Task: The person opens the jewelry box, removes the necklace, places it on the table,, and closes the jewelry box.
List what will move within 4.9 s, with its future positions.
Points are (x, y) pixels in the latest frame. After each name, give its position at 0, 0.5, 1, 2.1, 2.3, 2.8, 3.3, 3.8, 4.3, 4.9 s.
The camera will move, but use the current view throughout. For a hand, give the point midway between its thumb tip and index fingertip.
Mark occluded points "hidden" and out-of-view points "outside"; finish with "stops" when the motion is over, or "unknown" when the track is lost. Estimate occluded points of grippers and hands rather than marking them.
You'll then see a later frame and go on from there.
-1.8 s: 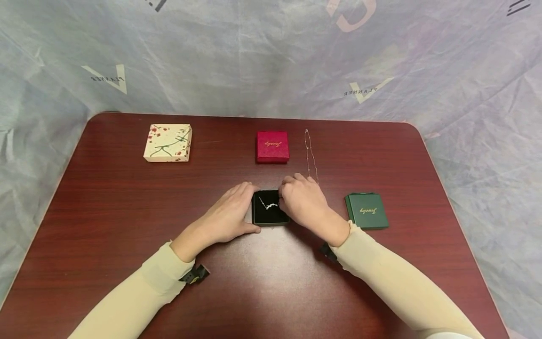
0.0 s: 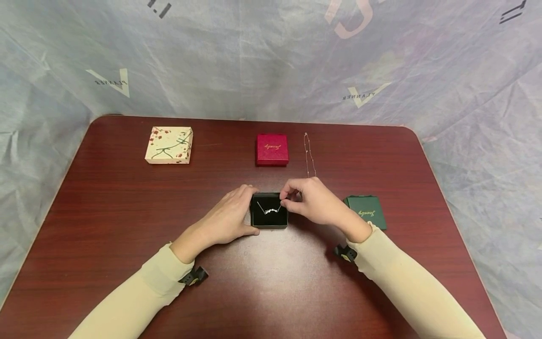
black foam insert pad: (270, 209) (270, 205) (272, 201) (271, 198) stops
silver necklace with curved bar pendant: (270, 210) (271, 204) (273, 200) (273, 196) (272, 195) (270, 195) (270, 195) (268, 195) (267, 197) (268, 192)
left hand: (260, 212) (258, 212) (258, 211) (257, 197) stops
right hand: (284, 203) (285, 197) (288, 192) (288, 188) (287, 188) (285, 186) (278, 193) (271, 197) (270, 199) (273, 193)

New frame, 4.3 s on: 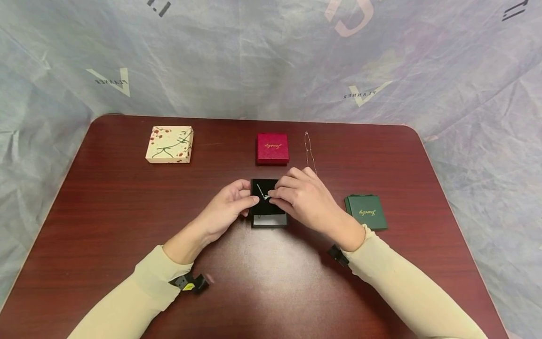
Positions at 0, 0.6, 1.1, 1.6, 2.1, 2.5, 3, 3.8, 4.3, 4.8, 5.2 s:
silver necklace with curved bar pendant: (268, 196) (269, 191) (269, 179) (262, 176) (259, 174) (260, 172) (266, 169) (281, 171) (286, 172) stops
right hand: (271, 198) (273, 192) (273, 181) (264, 175) (260, 173) (263, 173) (271, 171) (284, 167) (292, 166) (296, 167) (291, 168)

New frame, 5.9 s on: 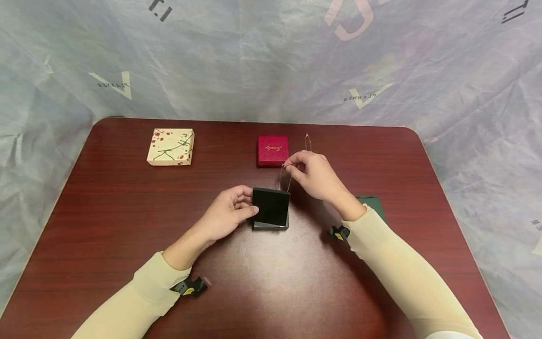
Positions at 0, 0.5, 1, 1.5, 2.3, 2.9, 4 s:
black foam insert pad: (270, 207) (264, 196) (261, 192) (263, 193) stops
silver necklace with curved bar pendant: (285, 177) (287, 181) (289, 185) (293, 185) (333, 171) (348, 156) (335, 122)
left hand: (258, 206) (251, 197) (249, 194) (250, 194) stops
right hand: (287, 168) (292, 171) (297, 175) (306, 175) (347, 156) (373, 134) (349, 100)

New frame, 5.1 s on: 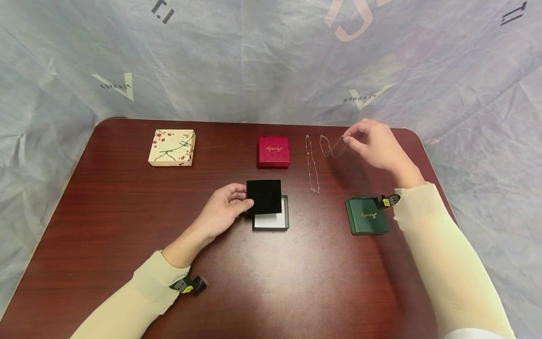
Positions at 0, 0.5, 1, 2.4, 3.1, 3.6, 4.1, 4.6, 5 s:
silver necklace with curved bar pendant: (331, 148) (330, 153) (329, 157) stops
right hand: (348, 138) (344, 154) (340, 172) (336, 193) (336, 192) (337, 189) (329, 184) (300, 188) (282, 196)

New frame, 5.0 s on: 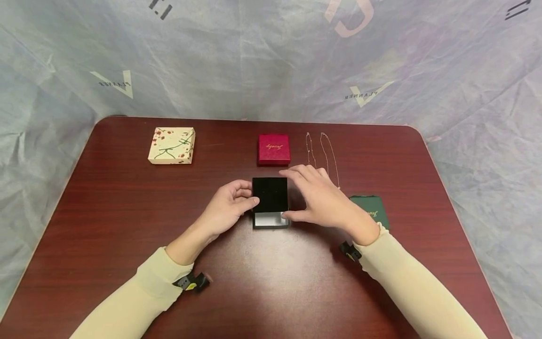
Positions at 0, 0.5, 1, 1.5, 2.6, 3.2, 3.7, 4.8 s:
black foam insert pad: (270, 194) (270, 197) (275, 199) (278, 203) (272, 207) (266, 206) stops
left hand: (257, 195) (257, 196) (257, 201) (259, 208) stops
right hand: (282, 194) (281, 198) (286, 201) (289, 206) (285, 212) (281, 216) (280, 220) (291, 213)

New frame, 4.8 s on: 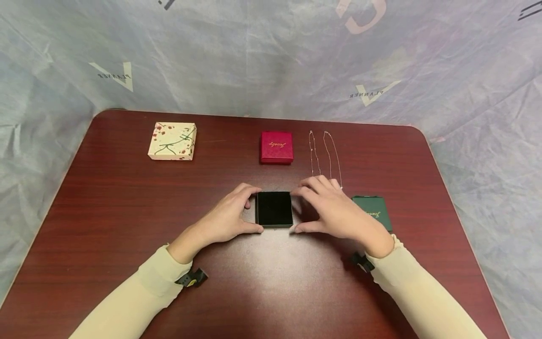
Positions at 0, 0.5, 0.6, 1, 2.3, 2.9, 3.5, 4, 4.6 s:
green jewelry box lid: (373, 212) (373, 212) (373, 212) (370, 214) (348, 208) (302, 201) (283, 203) (275, 205) (273, 207)
right hand: (295, 213) (331, 207) (338, 208) (365, 215) (351, 210) (305, 204) (285, 205) (279, 207) (277, 209)

